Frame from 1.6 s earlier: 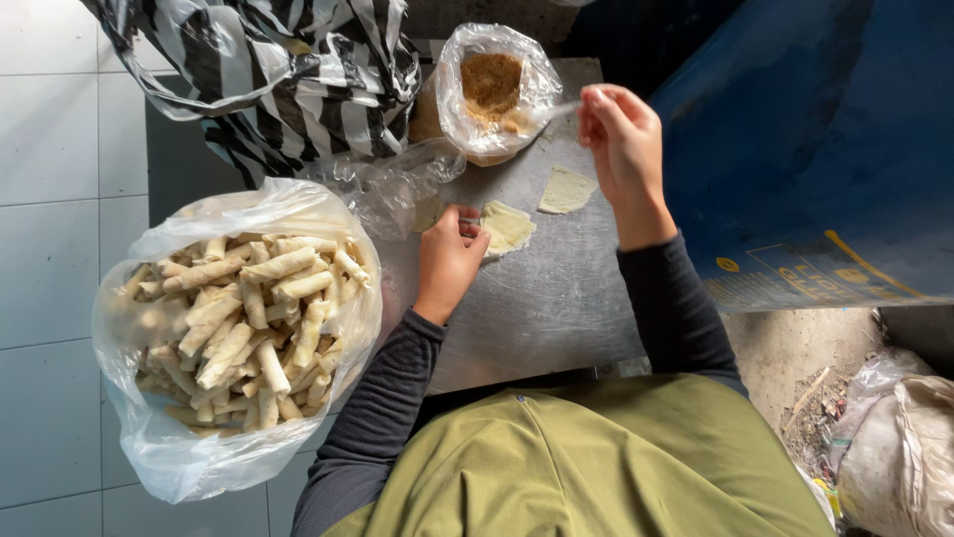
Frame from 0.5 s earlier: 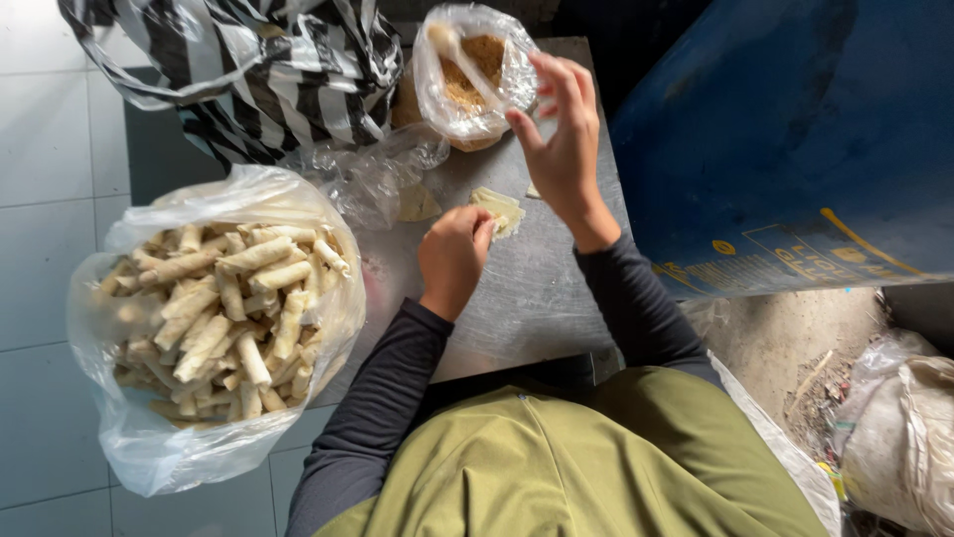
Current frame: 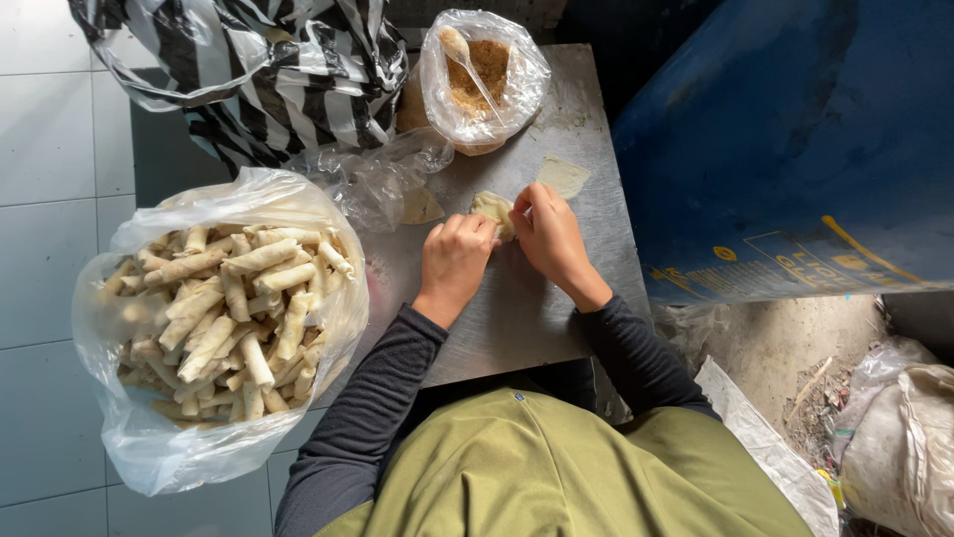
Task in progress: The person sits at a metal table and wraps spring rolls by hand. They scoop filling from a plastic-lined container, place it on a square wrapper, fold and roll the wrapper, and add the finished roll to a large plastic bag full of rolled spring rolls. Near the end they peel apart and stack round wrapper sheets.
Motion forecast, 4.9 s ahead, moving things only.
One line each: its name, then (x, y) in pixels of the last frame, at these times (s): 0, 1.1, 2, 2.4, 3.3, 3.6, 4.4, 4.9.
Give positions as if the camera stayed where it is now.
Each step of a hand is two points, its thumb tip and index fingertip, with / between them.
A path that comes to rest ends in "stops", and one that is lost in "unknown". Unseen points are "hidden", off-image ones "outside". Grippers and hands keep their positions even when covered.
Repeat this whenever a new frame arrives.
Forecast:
clear plastic spoon: (471, 70) (471, 70) (471, 70) (471, 70) (471, 70) (471, 70) (479, 45) (488, 57)
small square wrapper: (493, 215) (485, 208) (481, 200) (484, 215) (359, 271) hidden hidden hidden
left hand: (495, 244)/(489, 233) (482, 225)/(478, 225) (479, 204)/(474, 202) (470, 216)/(464, 218) (471, 223)/(466, 215) (496, 232)/(492, 215) (528, 178)/(522, 169) (535, 176)/(530, 173)
right hand: (512, 216)/(520, 206) (503, 227)/(498, 218) (486, 195)/(494, 186) (492, 219)/(495, 210) (368, 285)/(356, 266) (471, 183)/(469, 168) (504, 69)/(502, 57) (483, 60)/(478, 58)

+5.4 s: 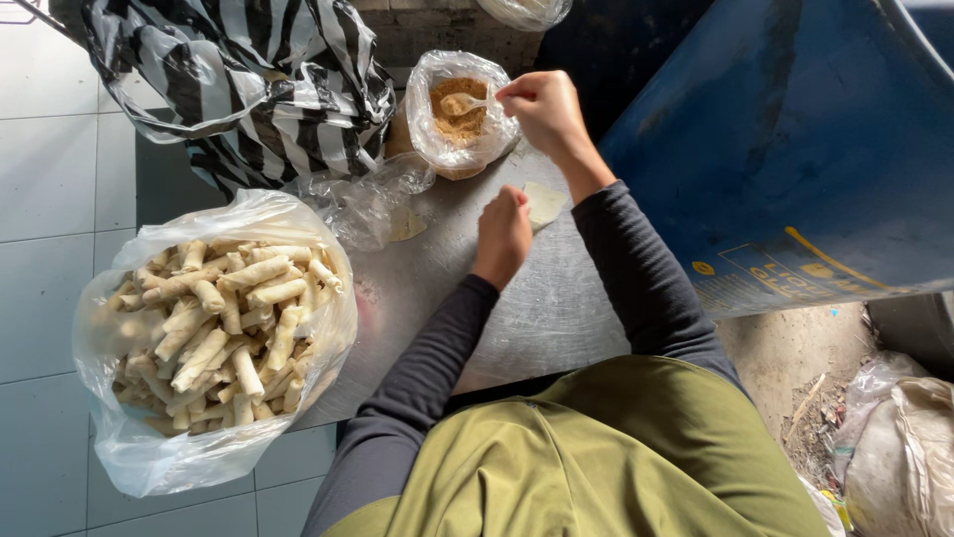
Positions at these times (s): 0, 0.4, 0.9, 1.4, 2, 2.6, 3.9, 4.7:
clear plastic spoon: (477, 103) (512, 202) (492, 257) (533, 197) (452, 128) (452, 128) (452, 128) hidden
small square wrapper: (543, 204) (482, 250) (481, 250) (487, 250) (489, 252) (486, 251) (475, 239) (475, 234)
left hand: (529, 200)/(522, 197) (462, 257)/(451, 249) (456, 252)/(453, 248) (474, 265)/(467, 249) (473, 262)/(474, 245) (479, 278)/(476, 264) (474, 245)/(466, 247) (476, 233)/(471, 231)
right hand: (501, 96)/(493, 90) (550, 206)/(539, 199) (526, 263)/(510, 252) (556, 209)/(560, 204) (511, 257)/(519, 247) (513, 247)/(515, 246) (480, 247)/(487, 242) (484, 240)/(490, 232)

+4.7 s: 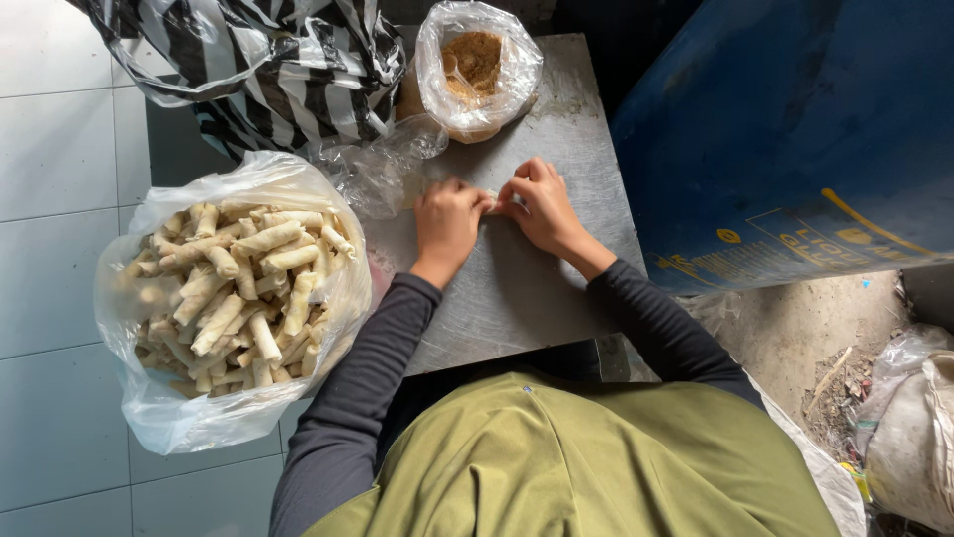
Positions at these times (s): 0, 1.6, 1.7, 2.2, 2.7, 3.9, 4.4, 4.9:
black and white striped plastic bag: (265, 69) (257, 67) (278, 50) (296, 37) (301, 34) (282, 45) (268, 30) (275, 95)
left hand: (491, 201)/(487, 199) (327, 400)/(281, 374) (341, 423)/(301, 389) (338, 430)/(317, 414) (350, 433)/(333, 422) (376, 113)/(331, 126) (387, 95)/(317, 115) (415, 190)/(422, 153)
right hand: (499, 208)/(506, 200) outside (307, 23)/(296, 27) (320, 73)/(285, 30) (322, 69)/(310, 10) (321, 48)/(318, 21) (291, 26)/(277, 11) (512, 96)/(499, 65)

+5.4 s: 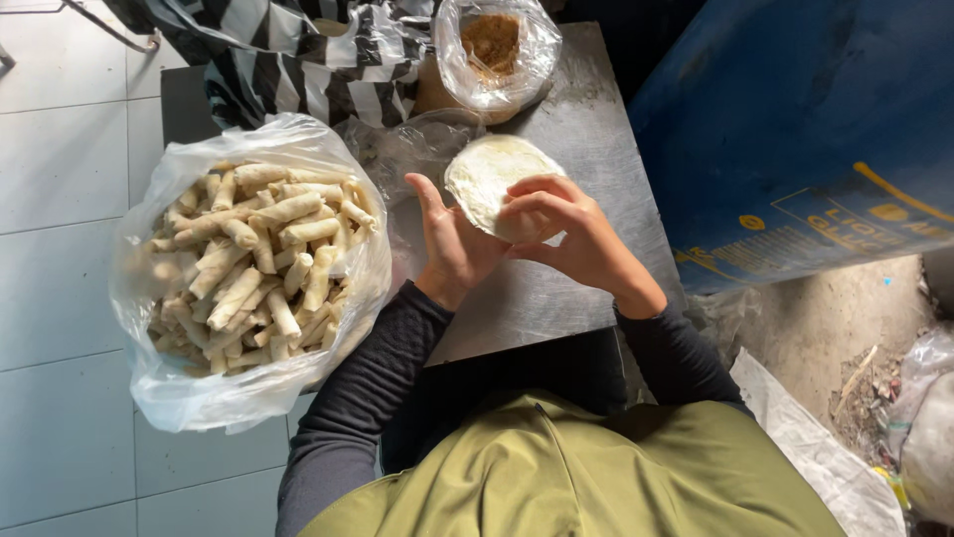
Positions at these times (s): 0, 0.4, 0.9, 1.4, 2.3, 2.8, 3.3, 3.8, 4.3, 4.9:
stack of round wrappers: (504, 185) (519, 196) (504, 193) (495, 195) (504, 194) (547, 188) (549, 200) (540, 220) (537, 214) (532, 225)
left hand: (403, 177)/(505, 157) (454, 188)/(530, 177) (484, 214)/(539, 202) (456, 208)/(528, 187) (514, 224)/(551, 208) (535, 214)/(538, 181) (540, 221)/(544, 195) (537, 237)/(524, 187) (525, 234)/(532, 215) (528, 225)/(537, 199)
right hand: (511, 254)/(508, 214) (535, 246)/(535, 216) (513, 232)/(514, 222) (507, 238)/(512, 226) (522, 234)/(520, 229) (538, 216)/(541, 212) (553, 224)/(564, 209) (557, 218)/(555, 217) (533, 226)/(546, 205) (540, 218)/(539, 198)

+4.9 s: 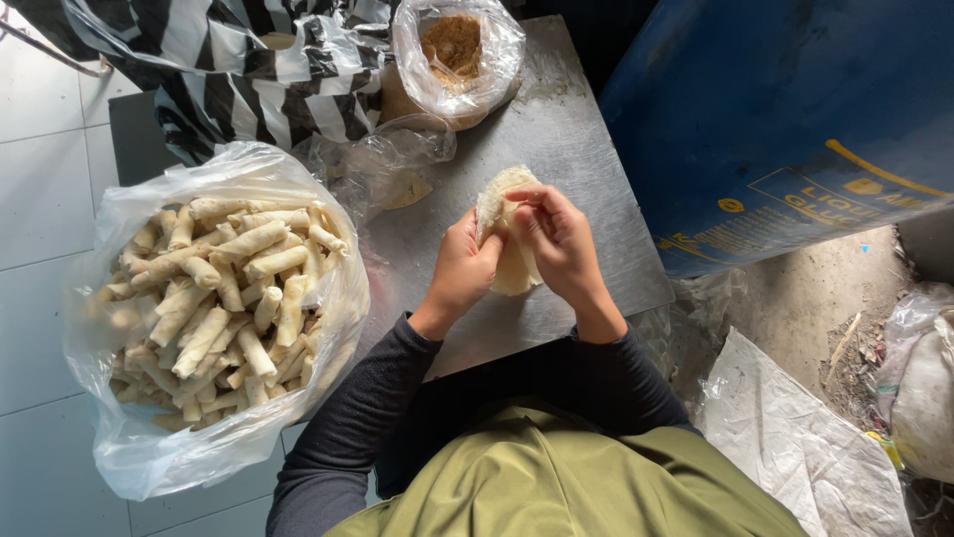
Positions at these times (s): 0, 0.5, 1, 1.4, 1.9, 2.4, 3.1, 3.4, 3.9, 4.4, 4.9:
stack of round wrappers: (508, 227) (487, 201) (486, 198) (496, 187) (486, 218) (479, 214) (444, 205) (458, 195) (480, 178) (475, 185) (481, 180)
single round wrapper sheet: hidden hidden hidden (518, 188) (540, 214) (600, 157) (550, 225) stops
left hand: (504, 227)/(512, 200) (473, 207)/(479, 198) (500, 223)/(518, 228) (522, 229)/(510, 189) (469, 222)/(477, 195) (436, 211)/(457, 181) (421, 208)/(428, 167) (455, 202)/(455, 175) (491, 212)/(482, 180) (470, 201)/(472, 173) (481, 203)/(477, 175)
right hand: (515, 220)/(513, 199) (499, 253)/(514, 235) (505, 234)/(520, 211) (530, 196)/(525, 197) (548, 184)/(542, 175) (613, 143)/(618, 133) (567, 212)/(566, 157) (553, 198)/(562, 156) (506, 219)/(502, 199) (503, 219)/(498, 199) (493, 217)/(493, 198)

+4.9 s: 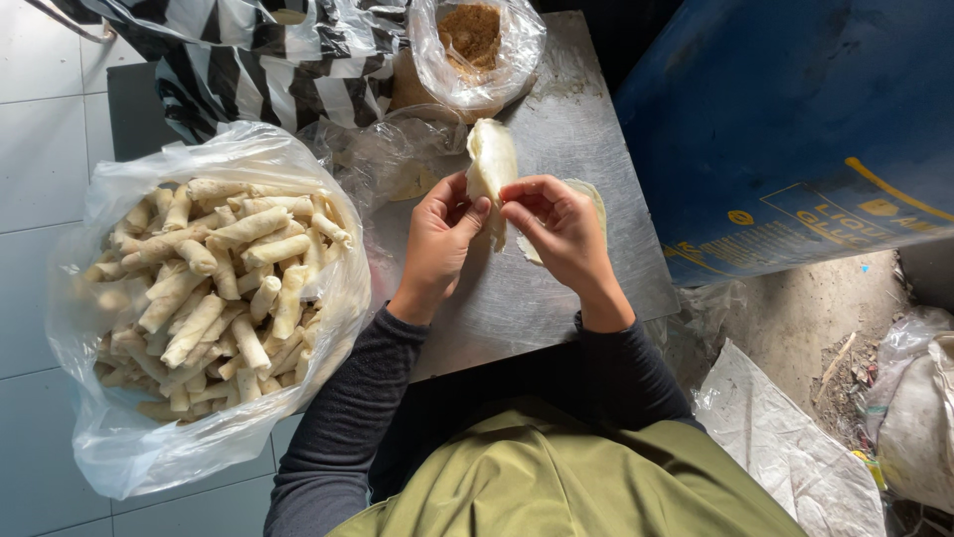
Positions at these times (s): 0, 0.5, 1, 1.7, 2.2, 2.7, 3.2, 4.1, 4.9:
left hand: (488, 199)/(486, 170) (487, 202)/(491, 178) (481, 202)/(483, 175) (474, 191)/(496, 173) (473, 199)/(494, 172) (462, 189)/(479, 153) (473, 190)/(486, 164) (467, 215)/(479, 156) (473, 202)/(486, 178)
right hand: (501, 215)/(502, 195) (526, 186)/(526, 180) (523, 177)/(513, 176) (530, 158)/(519, 153) (530, 151)/(528, 150) (539, 154)/(533, 150) (523, 169)/(532, 156) (548, 147)/(547, 144) (514, 161)/(518, 154)

